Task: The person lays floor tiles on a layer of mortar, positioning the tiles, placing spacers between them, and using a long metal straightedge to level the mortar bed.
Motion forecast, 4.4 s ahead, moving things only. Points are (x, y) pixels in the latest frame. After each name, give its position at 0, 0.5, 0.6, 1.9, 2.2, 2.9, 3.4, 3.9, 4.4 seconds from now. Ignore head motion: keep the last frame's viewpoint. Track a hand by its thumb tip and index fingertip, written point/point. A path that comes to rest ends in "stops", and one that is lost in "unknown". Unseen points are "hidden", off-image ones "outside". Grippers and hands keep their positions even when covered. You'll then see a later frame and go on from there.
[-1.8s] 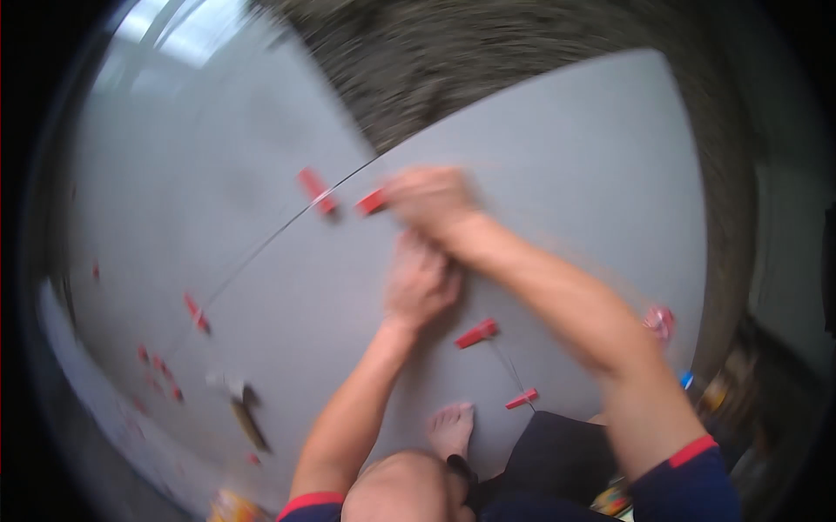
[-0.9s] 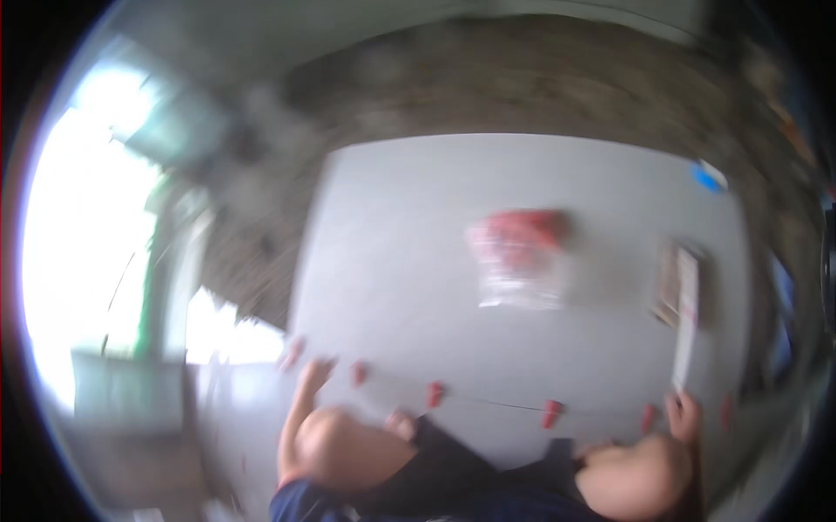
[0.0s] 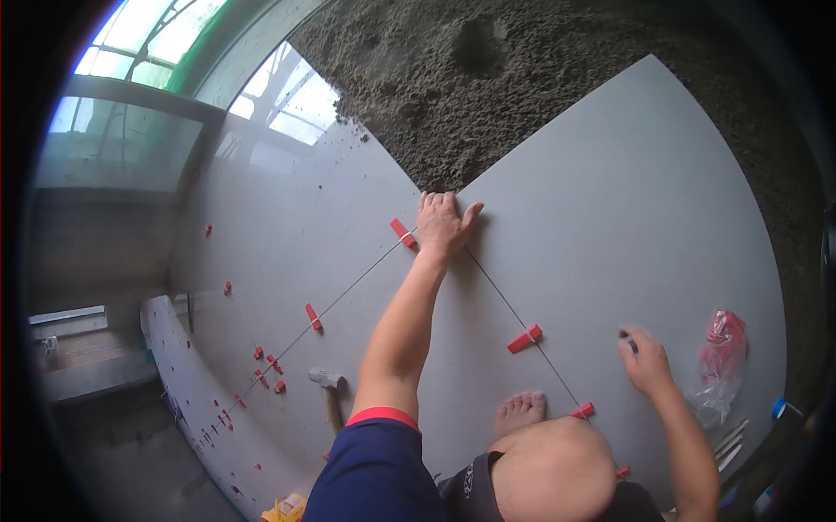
small dark tool: (628, 341) (608, 315) (607, 317) (601, 319) (603, 320) hidden hidden (681, 505) hidden
left hand: (474, 207)/(447, 202) (467, 216)/(444, 207) (469, 209)/(441, 194) (495, 182)/(474, 189) (483, 187)/(469, 197) (454, 207)/(445, 183) (581, 246)/(609, 211) (661, 346)/(715, 341) (694, 320)/(697, 314)
right hand: (620, 345)/(619, 334) (598, 309)/(604, 305) (599, 308)/(605, 307) (596, 309)/(602, 309) (597, 311)/(604, 311) (567, 312)/(573, 311) (585, 329)/(591, 314) (682, 505)/(682, 505) outside

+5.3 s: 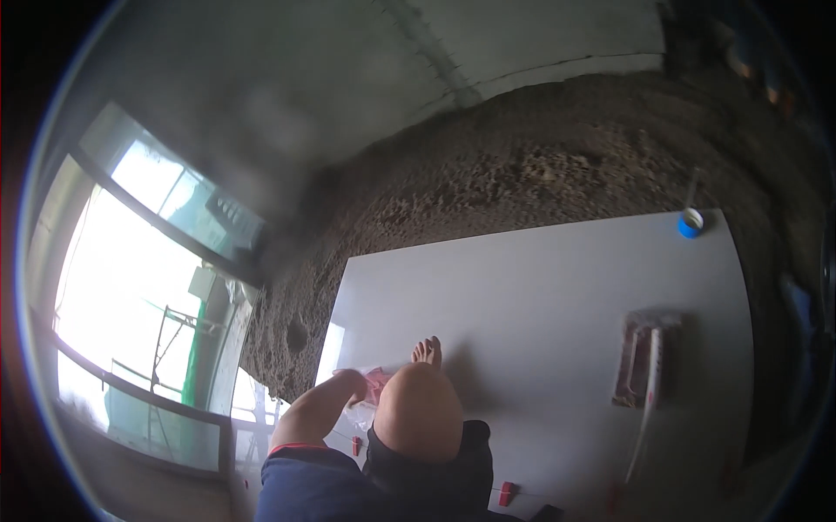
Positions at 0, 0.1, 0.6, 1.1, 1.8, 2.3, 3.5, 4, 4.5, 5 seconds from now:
long metal straightedge: (651, 316) (618, 291) (473, 200) (379, 284) (449, 229) (364, 239) (432, 210) (452, 222) (515, 198) (381, 188)
clear plastic bag of red wedges: (370, 394) (356, 391) (344, 349) (344, 349) (344, 349) (344, 349) hidden hidden hidden hidden
left hand: (364, 390)/(361, 387) (375, 378)/(376, 371) (446, 243)/(433, 231) (419, 299)/(401, 301) (475, 249)/(453, 244) (401, 260)/(381, 254) (466, 253)/(441, 237) (477, 271)/(461, 262) (532, 241)/(519, 225) (402, 224)/(393, 226)
right hand: (492, 482)/(511, 458) (501, 467)/(521, 443) (552, 331)/(580, 313) (502, 357)/(513, 345) (555, 367)/(573, 349) (467, 328)/(474, 317) (502, 350)/(511, 336) (524, 385)/(528, 357) (518, 368)/(531, 343) (456, 292)/(455, 273)

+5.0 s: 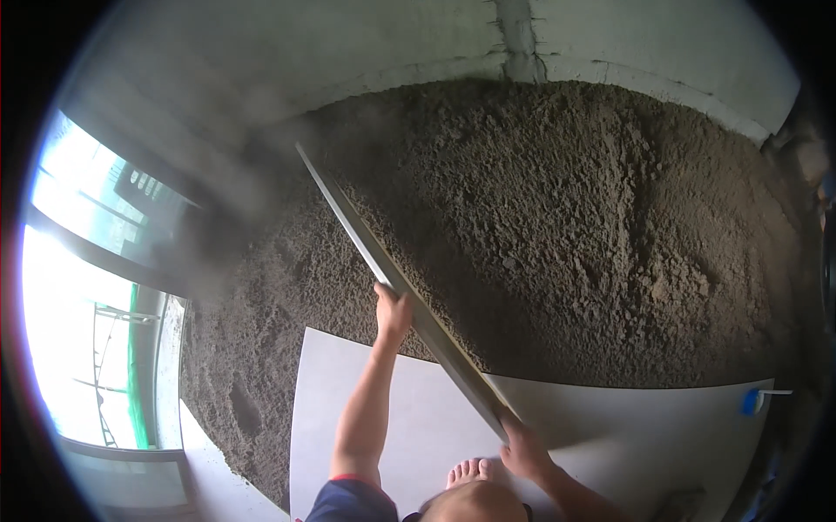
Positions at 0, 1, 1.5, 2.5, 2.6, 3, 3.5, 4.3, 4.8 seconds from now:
long metal straightedge: (400, 287) (414, 256) (518, 262) (588, 310) (603, 323) (557, 298) (514, 320) (494, 292) (534, 340)
tile beater with white handle: (679, 506) (679, 506) (679, 506) (679, 506) (679, 506) (679, 506) (667, 518) outside outside
left hand: (411, 290)/(392, 285) (434, 259)/(410, 246) (523, 285)/(502, 260) (590, 353)/(579, 321) (600, 379)/(591, 343) (570, 344)/(554, 321) (514, 294)/(489, 282) (500, 227)/(502, 237) (526, 297)/(507, 291)
right hand: (505, 446)/(504, 415) (504, 420)/(504, 389) (518, 470)/(533, 443) (543, 506)/(570, 482) (540, 515)/(570, 493) (551, 499)/(577, 469) outside outside (741, 414)/(742, 408)

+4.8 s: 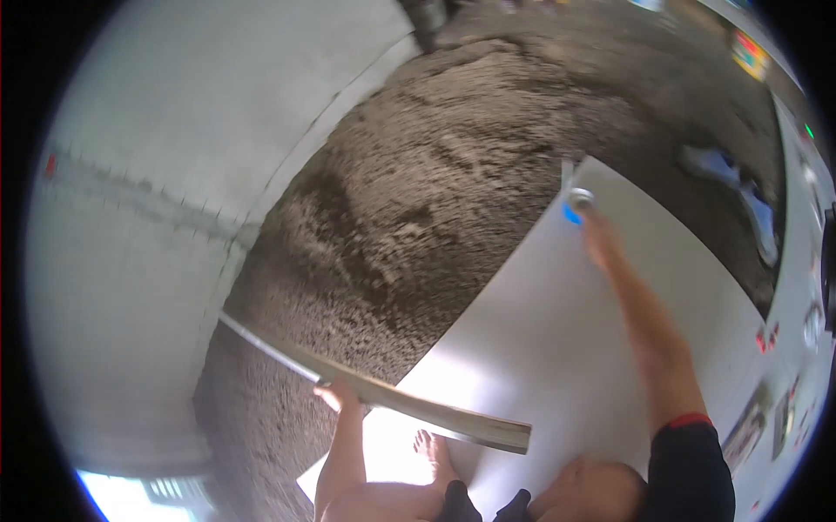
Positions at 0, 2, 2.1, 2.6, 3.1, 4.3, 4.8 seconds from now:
long metal straightedge: (368, 389) (394, 327) (426, 339) (405, 334) (421, 310) (511, 313) (446, 310)
left hand: (328, 378)/(322, 384) (377, 315)/(370, 321) (437, 339)/(428, 345) (415, 338)/(407, 336) (434, 312)/(415, 307) (543, 375)/(542, 358) (466, 344)/(459, 321)
right hand: (586, 224)/(584, 218) (540, 452)/(533, 433) (589, 474)/(587, 454) (606, 440)/(594, 421) (555, 445)/(559, 422) (673, 466)/(676, 450) (654, 386)/(639, 369)

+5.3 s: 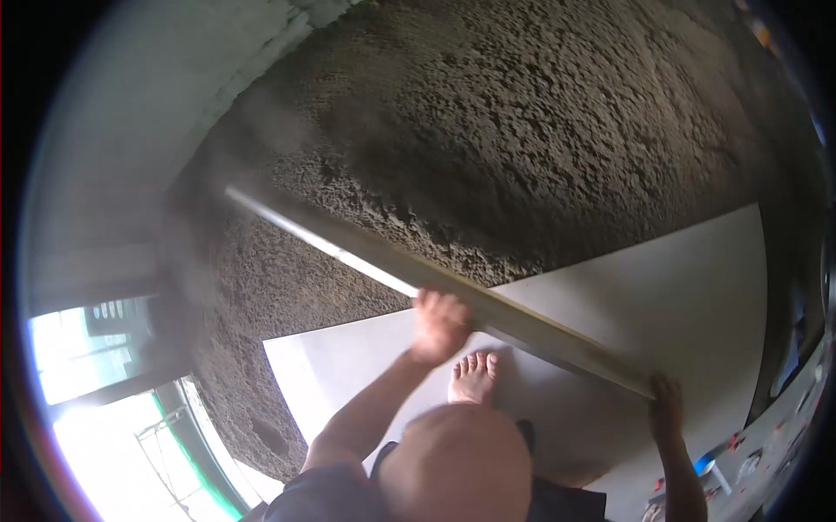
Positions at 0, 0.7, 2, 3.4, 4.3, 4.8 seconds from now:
long metal straightedge: (438, 290) (623, 263) (635, 276) (742, 222) (564, 155) (637, 163)
left hand: (468, 325)/(463, 309) (629, 334)/(642, 319) (649, 291)/(619, 263) (746, 233)/(737, 191) (571, 160)/(541, 128) (652, 181)/(626, 134)
right hand: (655, 401)/(653, 379) (617, 475)/(628, 465) (633, 466)/(641, 457) (671, 393)/(676, 391) (636, 379)/(641, 346) (658, 395)/(666, 366)

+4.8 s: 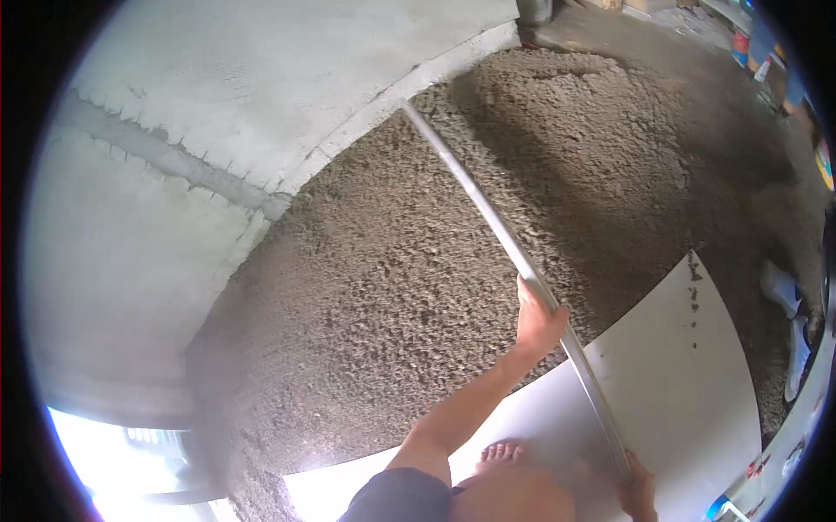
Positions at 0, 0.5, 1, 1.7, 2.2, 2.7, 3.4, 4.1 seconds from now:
long metal straightedge: (538, 290) (389, 316) (423, 306) (471, 304) (524, 297) (630, 235) (638, 282) (692, 354)
left hand: (551, 305)/(516, 270) (394, 306)/(375, 301) (429, 298)/(406, 286) (488, 311)/(459, 285) (565, 341)/(520, 305) (641, 274)/(616, 225) (639, 341)/(631, 289) (641, 443)/(677, 407)
right hand: (622, 481)/(625, 454) (552, 432)/(545, 406) (565, 448)/(561, 419) (592, 475)/(593, 448) (609, 462)/(611, 433) (626, 425)/(638, 399) (570, 478)/(591, 458) (516, 521)/(529, 519)

